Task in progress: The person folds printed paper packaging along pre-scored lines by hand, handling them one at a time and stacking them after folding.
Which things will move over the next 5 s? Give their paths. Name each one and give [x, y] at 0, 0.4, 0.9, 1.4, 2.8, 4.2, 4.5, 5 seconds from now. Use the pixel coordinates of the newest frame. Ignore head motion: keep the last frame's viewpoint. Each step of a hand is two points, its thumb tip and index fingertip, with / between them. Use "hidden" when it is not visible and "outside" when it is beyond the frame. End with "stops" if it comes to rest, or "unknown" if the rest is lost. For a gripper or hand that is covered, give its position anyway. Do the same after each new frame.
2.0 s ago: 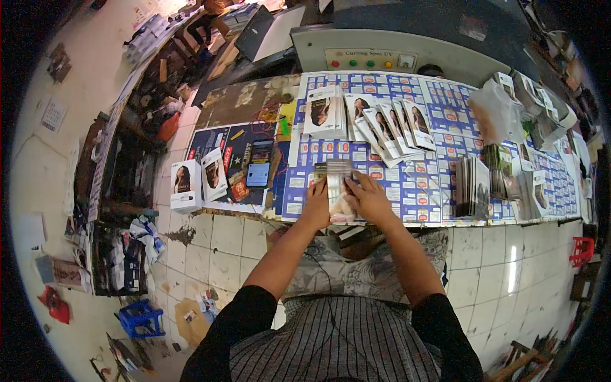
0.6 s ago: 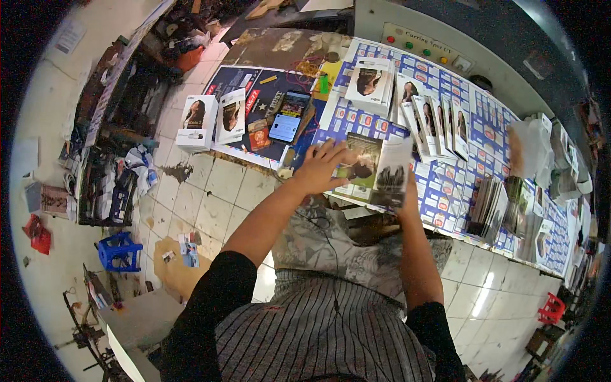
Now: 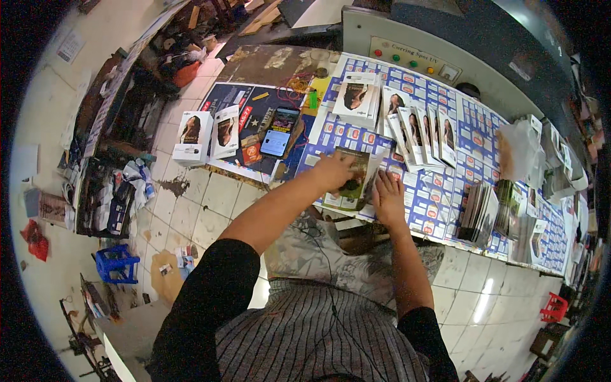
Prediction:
left hand: [333, 194]/[361, 170] [336, 195]/[347, 171] [351, 206]/[357, 171] [354, 212]/[357, 169] [330, 176]/[334, 160] [324, 199]/[334, 158] [326, 199]/[331, 160] [329, 190]/[330, 160]
right hand: [370, 189]/[376, 171] [371, 174]/[378, 157] [374, 179]/[379, 163] [369, 181]/[374, 164] [350, 179]/[364, 155] unknown

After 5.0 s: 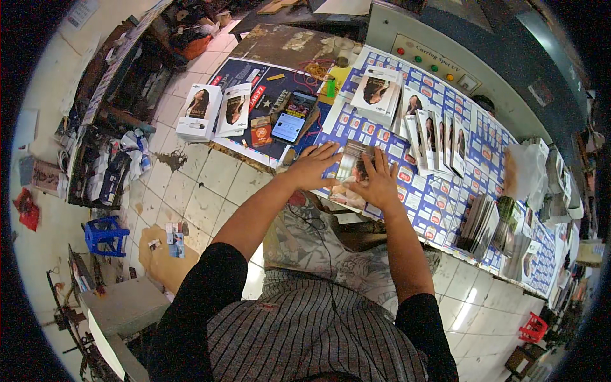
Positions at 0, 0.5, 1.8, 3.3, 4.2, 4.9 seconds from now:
folded glossy brochure with woman's photo: [352, 174] [354, 174] [354, 174] [374, 203] [389, 216] [387, 239]
left hand: [335, 182]/[340, 151] [335, 180]/[342, 151] [332, 183]/[340, 151] [360, 189]/[357, 168] [367, 202]/[371, 190] [363, 225]/[387, 212]
right hand: [348, 183]/[366, 152] [340, 186]/[354, 155] [336, 189]/[350, 156] [374, 200]/[384, 190] [384, 219]/[400, 202] [403, 221]/[408, 209]

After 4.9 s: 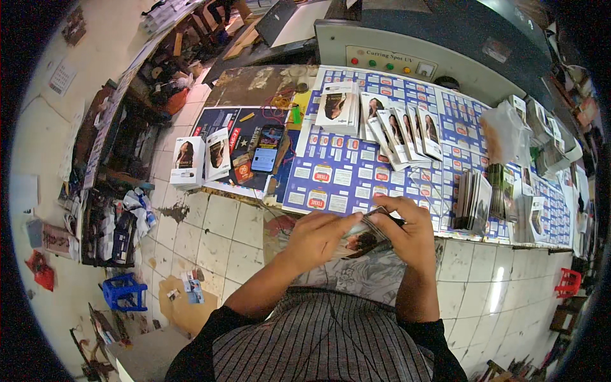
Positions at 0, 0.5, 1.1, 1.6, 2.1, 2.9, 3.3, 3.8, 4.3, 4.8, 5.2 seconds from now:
folded glossy brochure with woman's photo: [364, 235] [363, 239] [363, 242] [362, 242] [361, 243] [372, 218] [374, 221] [373, 220] [358, 207] [356, 214] [355, 221]
left hand: [340, 228]/[357, 210] [341, 231]/[359, 215] [342, 237]/[359, 221] [334, 235]/[354, 222] [336, 236]/[354, 225] [330, 225]/[321, 208] [336, 228]/[330, 219] [334, 228]/[326, 217] [312, 202]/[312, 194] [307, 206]/[307, 190] [303, 211]/[300, 195]
right hand: [373, 215]/[376, 202] [374, 219]/[376, 206] [373, 224]/[375, 213] [370, 226]/[375, 217] [371, 227]/[375, 219] [420, 175]/[415, 172] [426, 179]/[422, 175] [424, 179]/[420, 174] [399, 179]/[399, 177] [406, 189]/[404, 186] [403, 202]/[413, 185]

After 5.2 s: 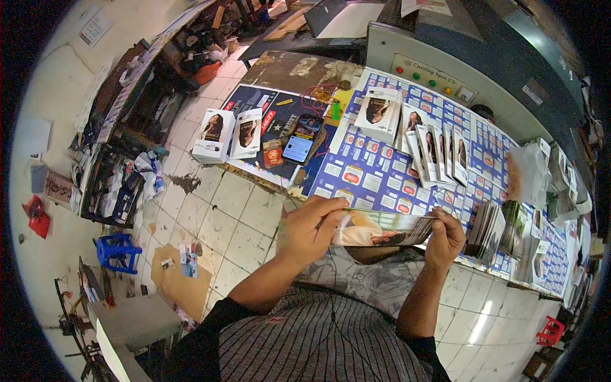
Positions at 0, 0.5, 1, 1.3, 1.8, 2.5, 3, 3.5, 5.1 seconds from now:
folded glossy brochure with woman's photo: [384, 230] [387, 236] [385, 237] [385, 239] [387, 247] [385, 248] [389, 250] [373, 207] [368, 194]
left hand: [338, 211]/[338, 194] [341, 216]/[327, 206] [341, 218]/[331, 202] [342, 217]/[333, 203] [334, 216]/[335, 208] [336, 225]/[333, 211] [341, 224]/[338, 212] [337, 192]/[335, 192] [350, 201]/[348, 202]
right hand: [430, 220]/[442, 206] [440, 230]/[450, 222] [439, 231]/[446, 225] [438, 233]/[447, 227] [447, 249]/[458, 243] [447, 250]/[453, 242] [446, 247]/[455, 241] [400, 182]/[404, 176] [362, 202]/[370, 178]

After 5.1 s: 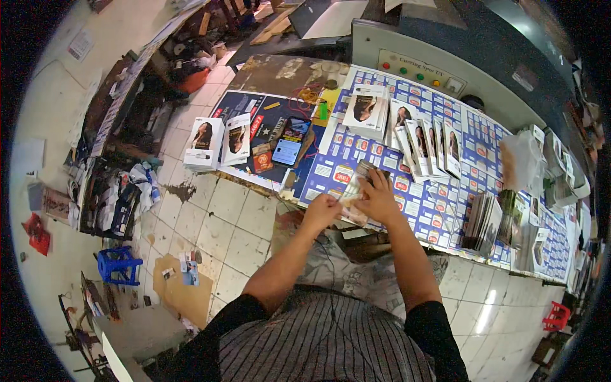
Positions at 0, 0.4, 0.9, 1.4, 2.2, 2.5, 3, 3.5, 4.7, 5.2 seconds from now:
folded glossy brochure with woman's photo: [359, 193] [363, 188] [365, 185] [374, 188] [359, 183] stops
left hand: [342, 201]/[339, 202] [350, 180]/[347, 180] [343, 176]/[340, 169] [344, 188]/[356, 173] [341, 188]/[345, 163] [345, 194]/[348, 169] [345, 197]/[349, 170] [344, 196]/[347, 171] [342, 205]/[345, 173] [337, 203]/[357, 176]
right hand: [354, 201]/[360, 176] [366, 190]/[382, 163] [388, 181]/[398, 175] [391, 195]/[394, 189] [363, 191]/[371, 167] [363, 192]/[371, 168] unknown

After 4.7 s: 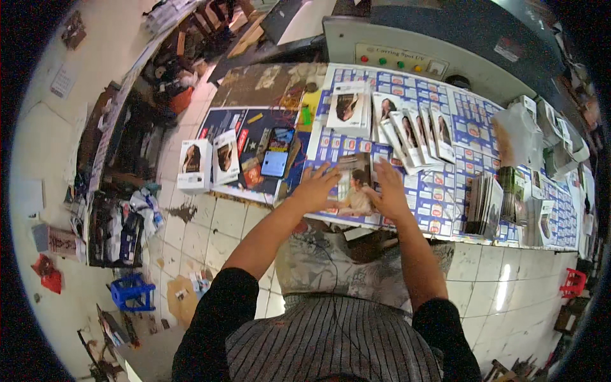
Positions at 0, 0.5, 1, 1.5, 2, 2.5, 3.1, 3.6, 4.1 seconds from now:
folded glossy brochure with woman's photo: [354, 184] [353, 182] [352, 184] [350, 182] [355, 174] [446, 137] [453, 139] stops
glossy brochure with white and grey panel: hidden hidden hidden hidden hidden hidden [377, 192] [357, 193] [363, 183]
left hand: [340, 206]/[339, 173] [334, 205]/[351, 174] [333, 206]/[352, 176] [331, 205]/[352, 173] [336, 203]/[335, 173] [343, 201]/[339, 175] [380, 212]/[381, 204] [349, 197]/[356, 196] [355, 180]/[354, 176]
right hand: [367, 187]/[378, 161] [371, 191]/[374, 189] [372, 151]/[377, 151] [373, 211]/[381, 188] [366, 182]/[367, 181] [446, 157]/[464, 147] [385, 221]/[390, 199] [370, 213]/[384, 196] [375, 195]/[381, 183]

